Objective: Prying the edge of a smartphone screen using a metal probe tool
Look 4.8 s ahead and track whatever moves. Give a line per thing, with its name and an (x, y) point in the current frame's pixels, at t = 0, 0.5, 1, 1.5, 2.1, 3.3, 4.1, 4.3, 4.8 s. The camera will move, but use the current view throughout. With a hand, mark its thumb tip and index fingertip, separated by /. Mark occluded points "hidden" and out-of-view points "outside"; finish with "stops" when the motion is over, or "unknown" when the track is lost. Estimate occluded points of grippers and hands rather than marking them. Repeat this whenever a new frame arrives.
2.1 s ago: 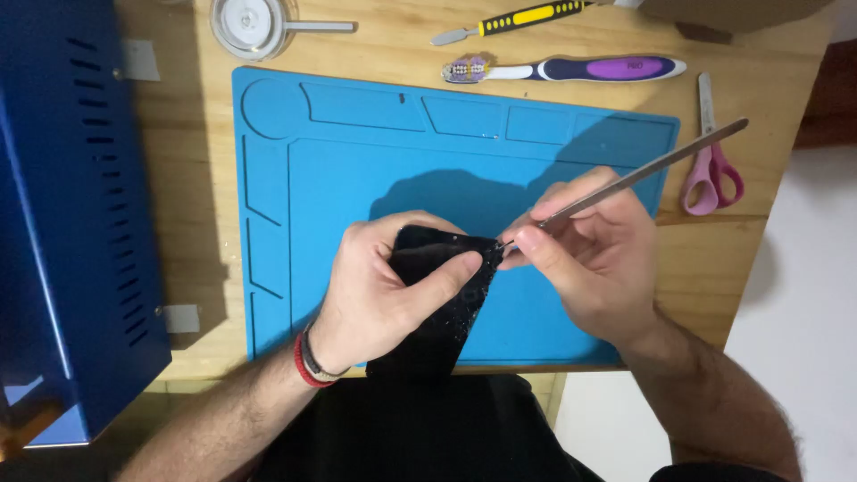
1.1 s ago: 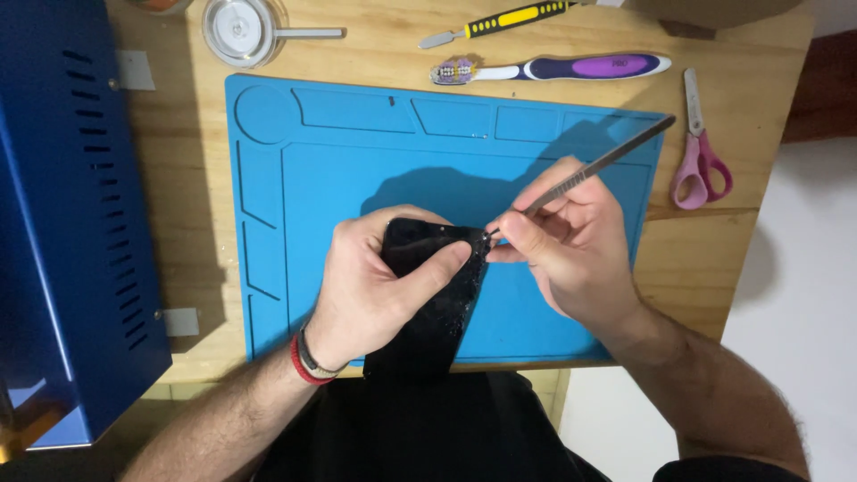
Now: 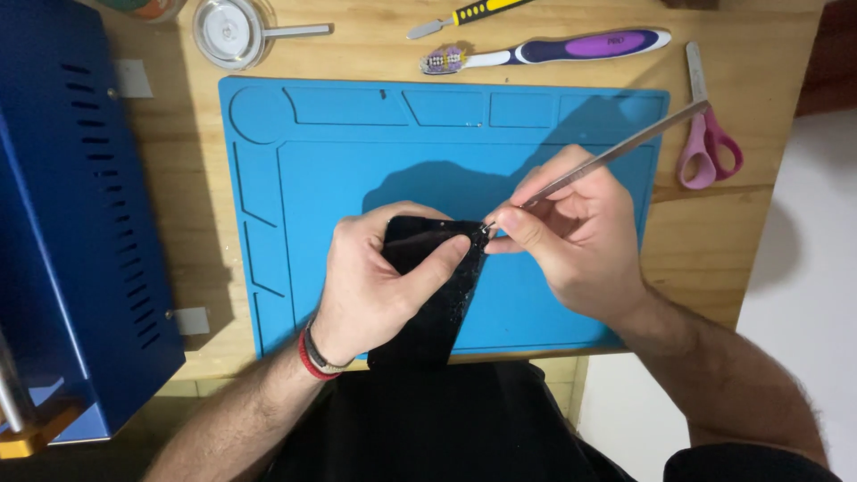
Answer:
metal probe tool: (597, 163) (588, 155) (579, 154) (587, 155) (587, 155) (556, 188) (573, 197) (567, 183) (536, 196)
right hand: (498, 211)/(517, 202) (498, 219)/(516, 209) (500, 230)/(515, 216) (503, 204)/(521, 192) (502, 211)/(521, 197) (511, 152)/(507, 144) (524, 163)/(514, 151) (525, 149)/(517, 140) (501, 167)/(500, 173)

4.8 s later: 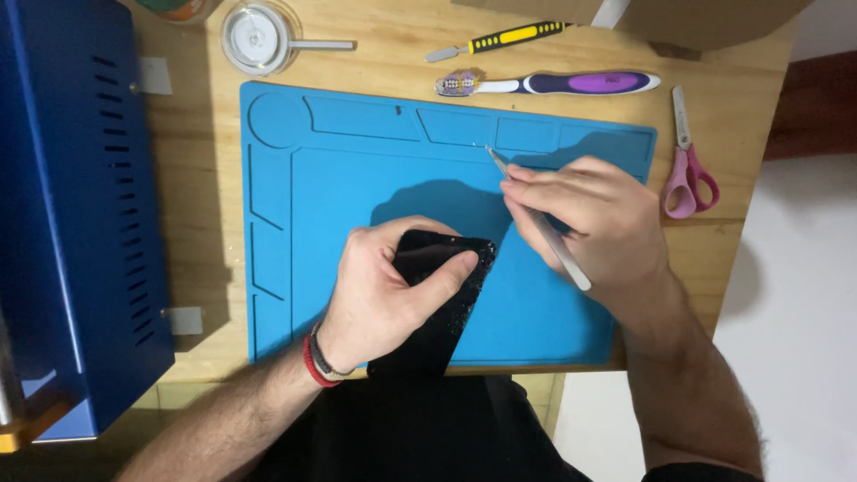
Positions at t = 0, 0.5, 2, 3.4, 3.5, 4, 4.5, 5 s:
metal probe tool: (538, 218) (572, 200) (554, 208) (574, 209) (607, 205) (591, 191) (604, 191) (601, 191)
right hand: (507, 189)/(506, 195) (534, 176)/(525, 165) (516, 197)/(518, 182) (522, 193)/(524, 183) (540, 184)/(546, 182) (535, 209)/(540, 201) (533, 217)/(541, 209) (528, 218)/(538, 213)

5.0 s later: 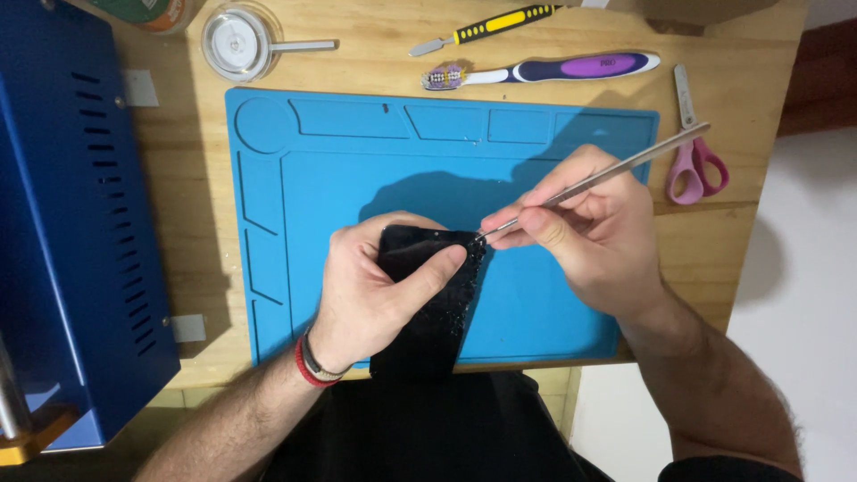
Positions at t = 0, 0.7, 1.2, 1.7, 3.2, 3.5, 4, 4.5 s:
metal probe tool: (593, 179) (597, 182) (600, 179) (595, 172) (587, 173) (525, 202) (597, 196) (581, 148)
right hand: (517, 211)/(529, 205) (517, 214)/(531, 203) (521, 214)/(531, 205) (521, 206)/(532, 201) (516, 163)/(518, 166) (482, 177)/(484, 172) (530, 163)/(529, 168) (526, 135)/(521, 134)

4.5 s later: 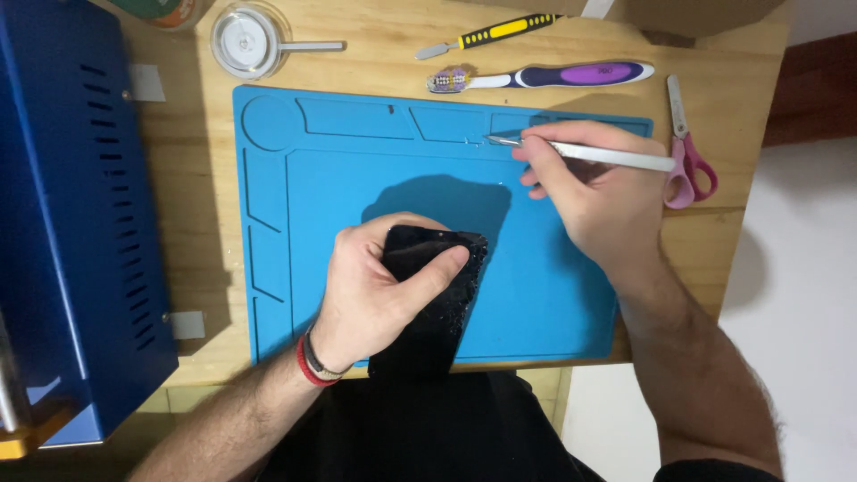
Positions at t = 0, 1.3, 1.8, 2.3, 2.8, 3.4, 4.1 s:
metal probe tool: (581, 151) (609, 210) (611, 200) (616, 193) (599, 204) (605, 194) (559, 183)
right hand: (528, 138)/(523, 136) (515, 230)/(545, 218) (514, 229)/(545, 217) (522, 223)/(548, 213) (517, 213)/(543, 203) (518, 220)/(546, 207) (540, 197)/(509, 201)

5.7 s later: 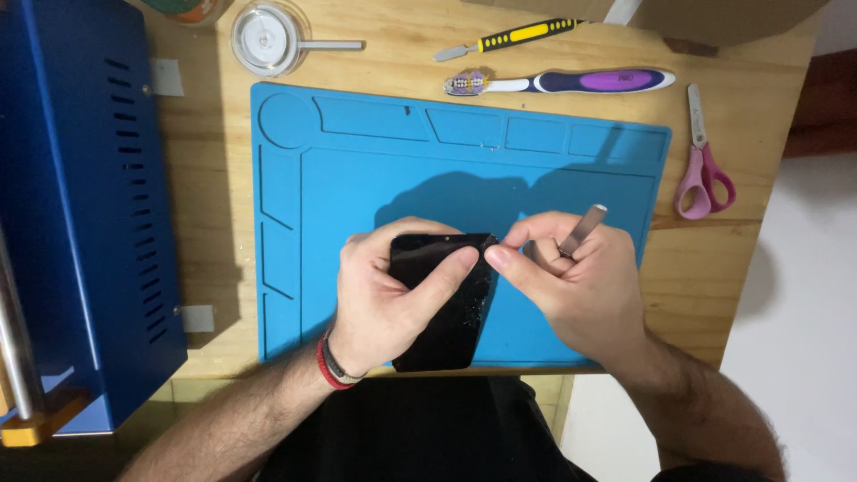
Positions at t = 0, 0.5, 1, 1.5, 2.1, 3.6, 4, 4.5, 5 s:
black cracked smartphone: (439, 301) (439, 301) (433, 299) (441, 336) (433, 305) stops
metal probe tool: (573, 241) (569, 249) (543, 192) (701, 188) (625, 185) (613, 219) stops
left hand: (471, 252)/(464, 249) (472, 251)/(466, 247) (456, 238)/(449, 238) (496, 316)/(489, 307) (461, 251)/(453, 247) stops
right hand: (498, 249)/(510, 255) (495, 249)/(509, 262) (504, 188)/(514, 199) (635, 176)/(617, 190) (617, 203)/(602, 185) (519, 239)/(545, 226) stops

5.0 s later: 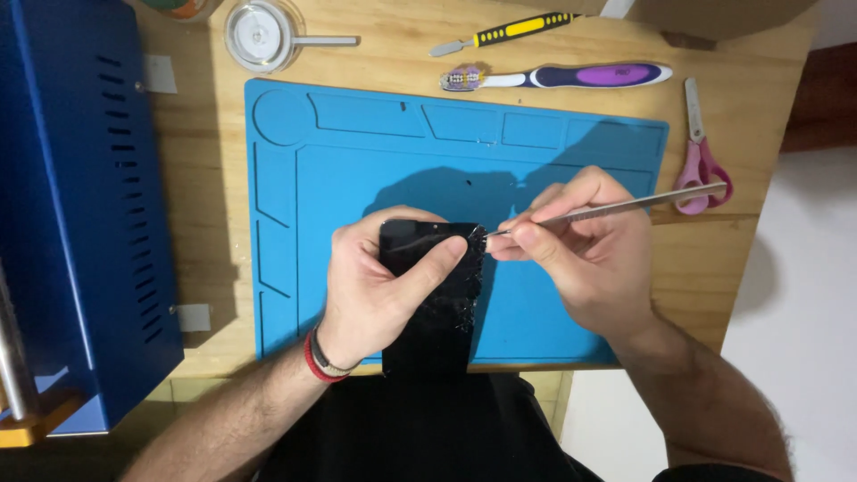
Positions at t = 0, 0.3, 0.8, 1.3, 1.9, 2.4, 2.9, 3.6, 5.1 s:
left hand: (459, 242)/(449, 241) (458, 243)/(450, 244) (460, 243)/(453, 244) (466, 246)/(456, 248) (465, 244)/(454, 247) (466, 246)/(456, 250) (468, 248)/(457, 251) (471, 253)/(463, 256) (471, 244)/(462, 249)

